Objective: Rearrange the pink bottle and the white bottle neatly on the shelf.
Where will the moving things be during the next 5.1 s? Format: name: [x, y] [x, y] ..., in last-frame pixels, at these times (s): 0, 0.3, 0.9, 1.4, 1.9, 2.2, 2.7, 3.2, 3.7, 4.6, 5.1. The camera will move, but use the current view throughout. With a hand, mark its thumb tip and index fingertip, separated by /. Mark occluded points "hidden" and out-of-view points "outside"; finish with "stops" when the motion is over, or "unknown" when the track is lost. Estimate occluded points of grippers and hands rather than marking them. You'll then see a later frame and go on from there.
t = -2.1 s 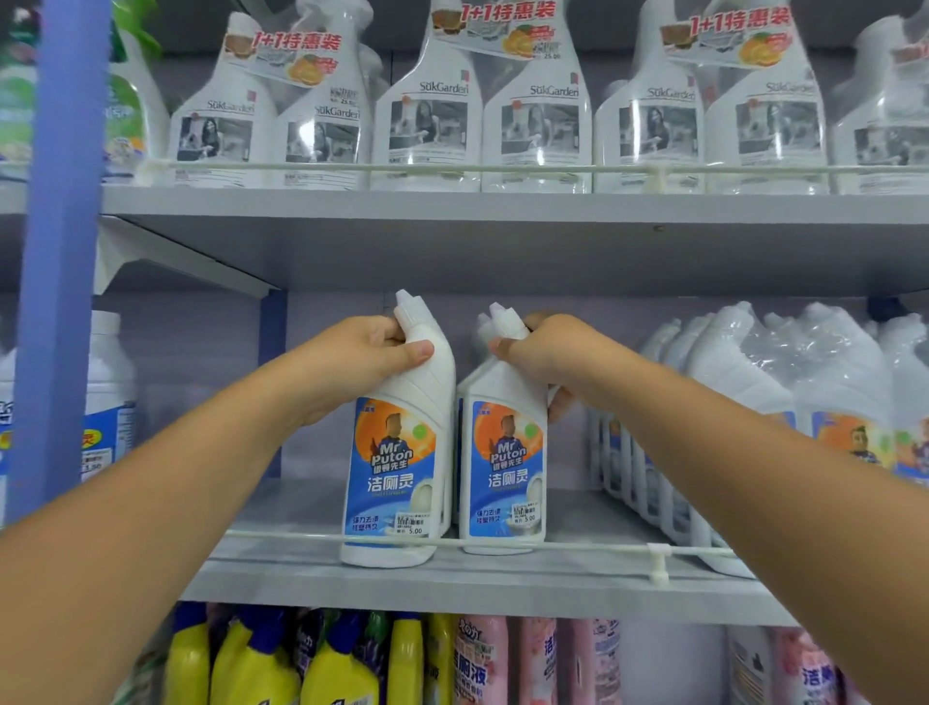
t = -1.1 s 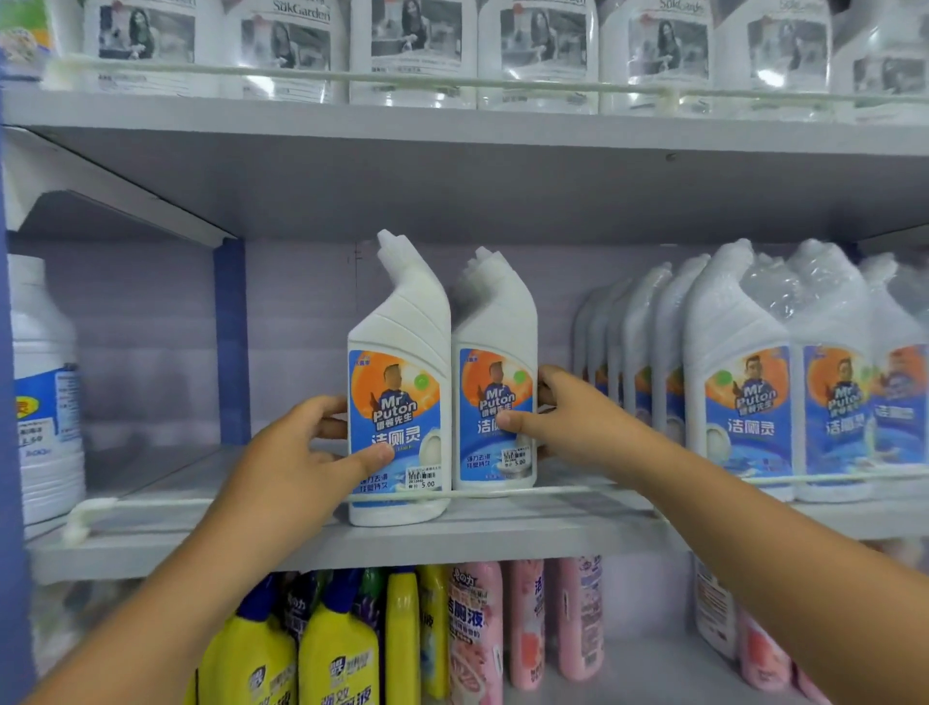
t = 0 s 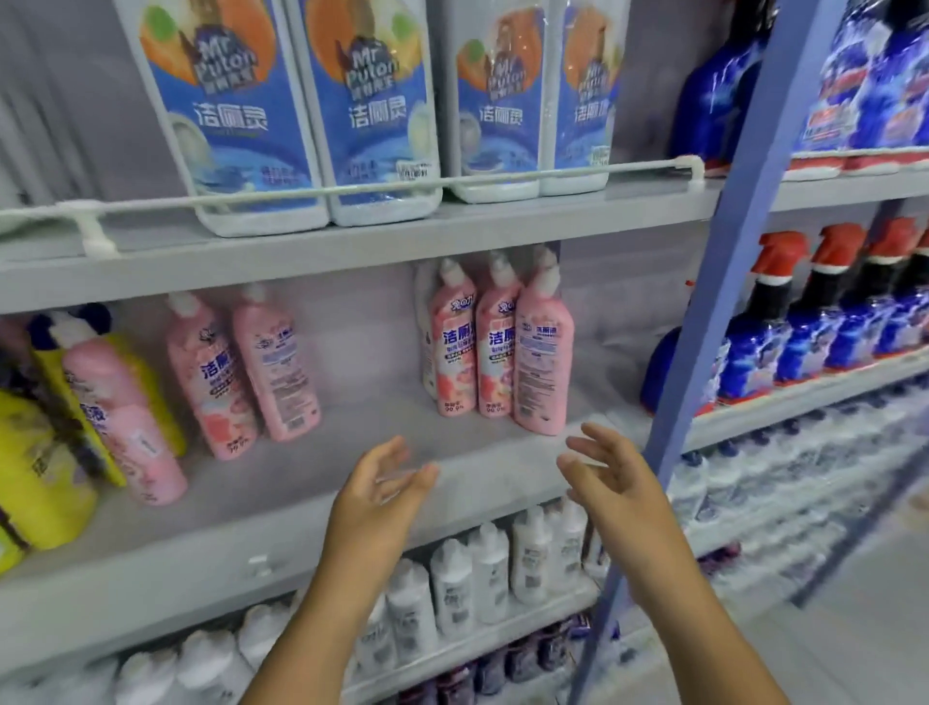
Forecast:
white Mr Puton cleaner bottle: [427, 327] [427, 327] [427, 327] [427, 327] [427, 327] [427, 327] [434, 338] [450, 372] [441, 380] [434, 389] hidden
white Mr Puton cleaner bottle: hidden hidden hidden hidden hidden hidden hidden [540, 305] [536, 321] [506, 382] hidden
pink cleaner bottle: [454, 343] [454, 343] [436, 347] [246, 400] [235, 416] stops
pink cleaner bottle: [543, 353] [543, 353] [539, 347] [366, 366] [338, 357] stops
pink cleaner bottle: hidden hidden hidden [541, 321] [541, 321] [541, 321] [539, 327] [480, 336] [471, 332] stops
left hand: [431, 461]/[410, 431] [457, 385]/[435, 369] [443, 361]/[427, 346] [264, 416]/[242, 407] [410, 366]/[394, 351] [459, 312]/[426, 303] [443, 327]/[423, 311] [466, 370]/[439, 346] [453, 381]/[429, 354] [451, 412]/[424, 384] unknown
right hand: [563, 450]/[580, 419] [554, 394]/[581, 369] [535, 379]/[544, 355] [365, 398]/[371, 372] [447, 372]/[458, 364] [533, 330]/[558, 312] [520, 341]/[541, 312] [458, 363]/[468, 331] [520, 277]/[529, 281] [490, 389]/[504, 356] unknown

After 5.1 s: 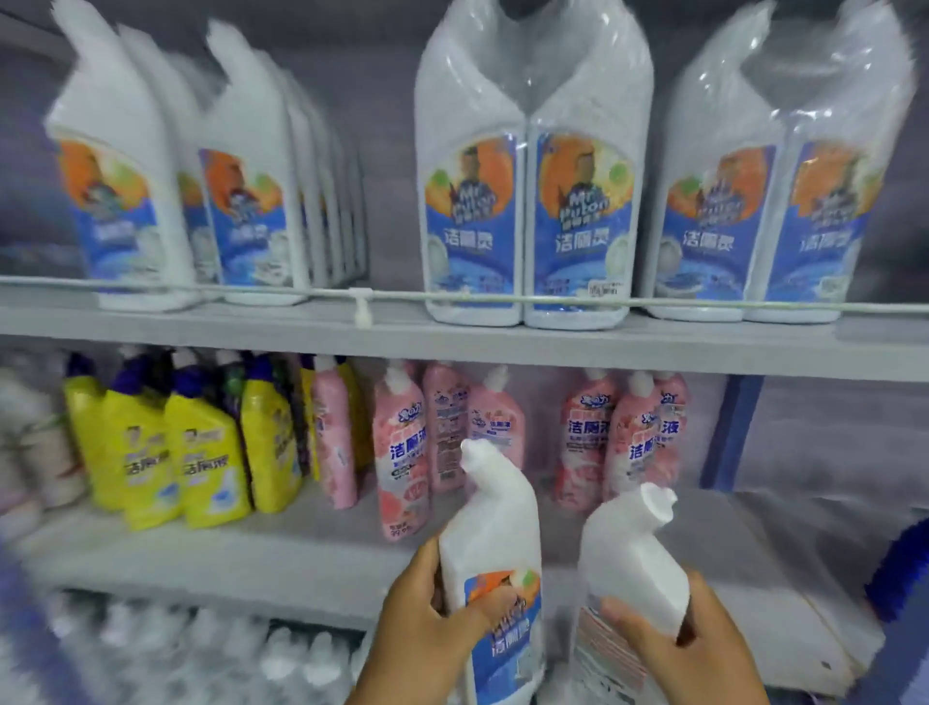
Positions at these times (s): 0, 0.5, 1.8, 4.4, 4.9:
white Mr Puton cleaner bottle: hidden hidden [333, 174] [360, 167] [360, 167]

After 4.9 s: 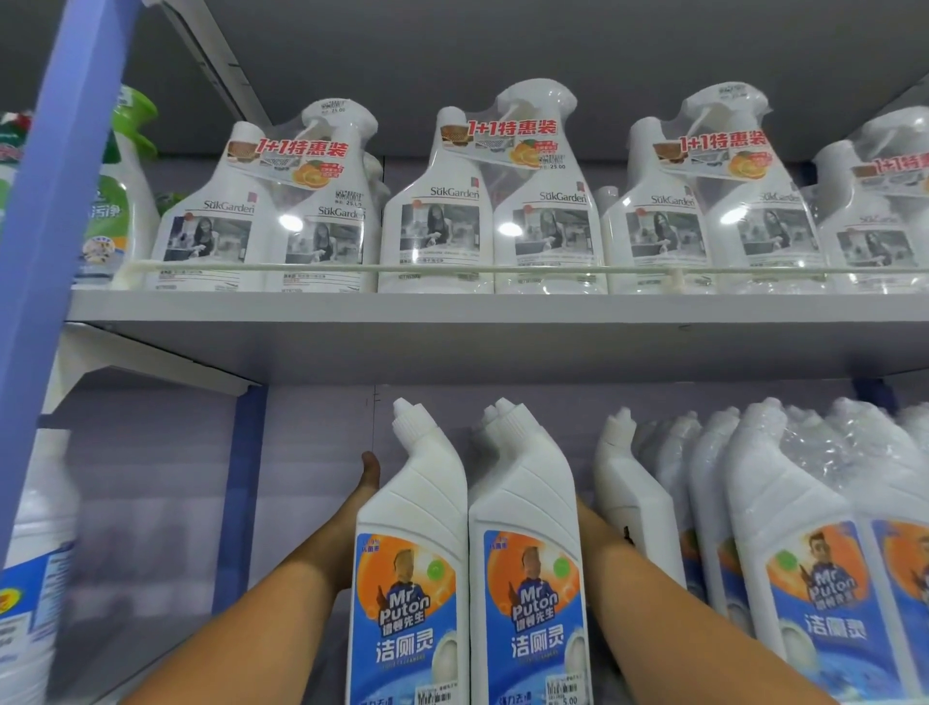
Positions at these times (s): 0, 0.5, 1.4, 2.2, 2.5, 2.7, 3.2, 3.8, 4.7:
white Mr Puton cleaner bottle: hidden [410, 595] [403, 596] [409, 590] [410, 593] [410, 593] [407, 587] [434, 613] hidden
white Mr Puton cleaner bottle: [636, 512] [636, 512] [636, 512] [628, 566] [622, 576] [638, 580] [639, 583] [641, 575] hidden

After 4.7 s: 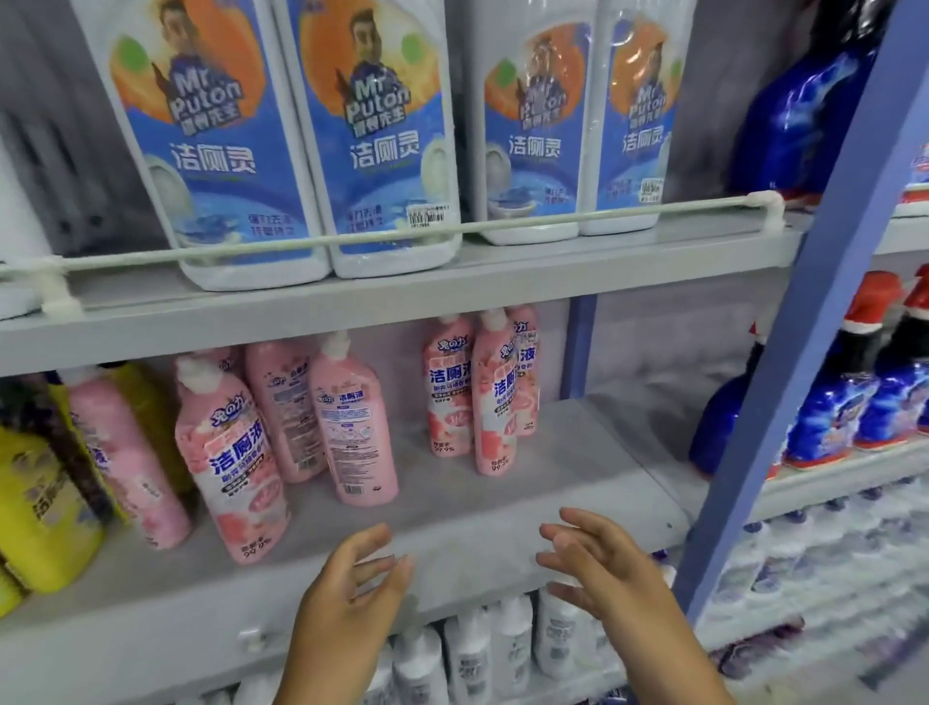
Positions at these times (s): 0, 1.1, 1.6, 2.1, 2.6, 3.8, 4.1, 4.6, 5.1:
pink cleaner bottle: [232, 462] [232, 462] [232, 462] [232, 462] [232, 462] [232, 462] [232, 462] [233, 459] [279, 452]
pink cleaner bottle: [353, 424] [353, 424] [353, 424] [353, 424] [353, 424] [353, 424] [353, 424] [355, 420] [399, 425]
pink cleaner bottle: [450, 385] [450, 385] [450, 385] [450, 385] [426, 368] [454, 368] stops
pink cleaner bottle: [493, 395] [459, 390] [497, 368] [495, 361] [500, 355] stops
pink cleaner bottle: [524, 366] [518, 372] [552, 355] stops
left hand: [413, 564]/[400, 532] [482, 419]/[452, 399] [509, 400]/[484, 384] [503, 396]/[483, 382] [439, 394]/[397, 378] [460, 405]/[443, 391] [444, 463]/[432, 446] [261, 483]/[226, 474] [293, 480]/[275, 456]
right hand: [558, 538]/[559, 515] [505, 391]/[523, 367] [546, 373]/[553, 349] [546, 373]/[555, 349] [531, 388]/[551, 357] [533, 383]/[555, 356] [511, 391]/[523, 375] [356, 447]/[363, 418] [372, 446]/[418, 425]

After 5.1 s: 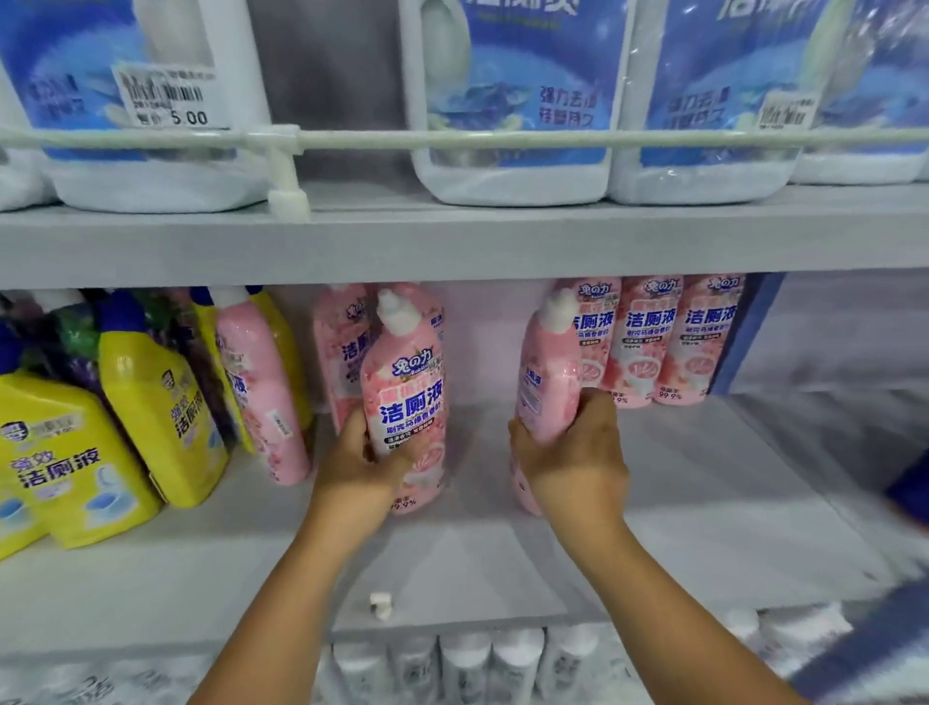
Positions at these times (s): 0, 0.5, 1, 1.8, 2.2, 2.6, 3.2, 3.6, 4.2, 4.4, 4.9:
pink cleaner bottle: [404, 407] [436, 411] [520, 407] [647, 354] [654, 356] stops
pink cleaner bottle: [546, 400] [557, 403] [654, 386] [728, 350] [718, 357] stops
pink cleaner bottle: [261, 385] [261, 385] [261, 385] [261, 385] [261, 385] [261, 385] [261, 385] [261, 385] [263, 384] [288, 393] [336, 416]
pink cleaner bottle: [425, 308] [425, 308] [425, 308] [425, 308] [425, 308] [425, 308] [425, 308] [425, 308] [410, 357] [413, 366] [455, 386]
left hand: [423, 440]/[405, 411] [455, 450]/[438, 407] [536, 463]/[507, 414] [655, 398]/[633, 376] [659, 393]/[639, 375] [661, 396]/[644, 372] [447, 408]/[416, 400] [278, 412]/[232, 407] [299, 412]/[262, 379] [324, 422]/[280, 388] [368, 454]/[342, 411]
right hand: [513, 419]/[568, 403] [513, 451]/[552, 388] [636, 434]/[655, 385] [714, 384]/[751, 350] [709, 381]/[736, 351] [713, 381]/[743, 352] [618, 399]/[635, 381] [437, 387]/[463, 354] [381, 383]/[435, 337] [391, 391]/[423, 348] [437, 395]/[469, 366]

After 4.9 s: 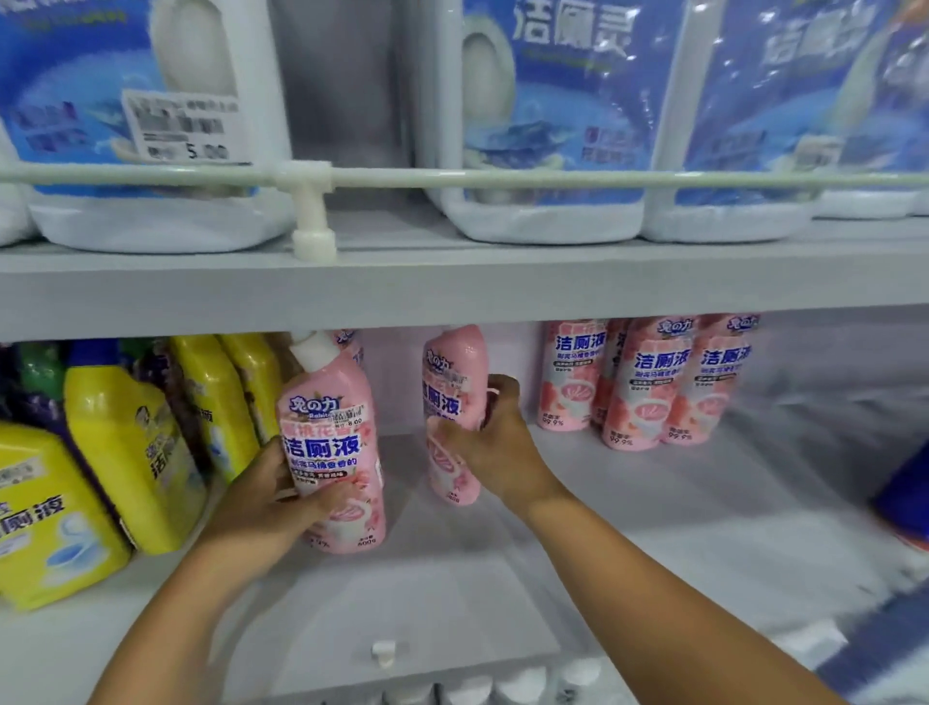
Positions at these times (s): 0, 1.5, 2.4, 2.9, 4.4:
pink cleaner bottle: [331, 451] [604, 380] [608, 367] stops
pink cleaner bottle: [454, 414] [729, 394] [726, 385] [722, 383] [720, 379]
pink cleaner bottle: [350, 349] [350, 349] [350, 349] [340, 384] [667, 384]
left hand: [367, 490]/[336, 444] [593, 429]/[565, 400] [419, 408]/[387, 410] [371, 390]/[326, 384] [662, 432]/[648, 412]
right hand: [435, 423]/[466, 392] [730, 444]/[749, 400] [726, 431]/[746, 394] [716, 433]/[735, 397] [720, 433]/[729, 404]

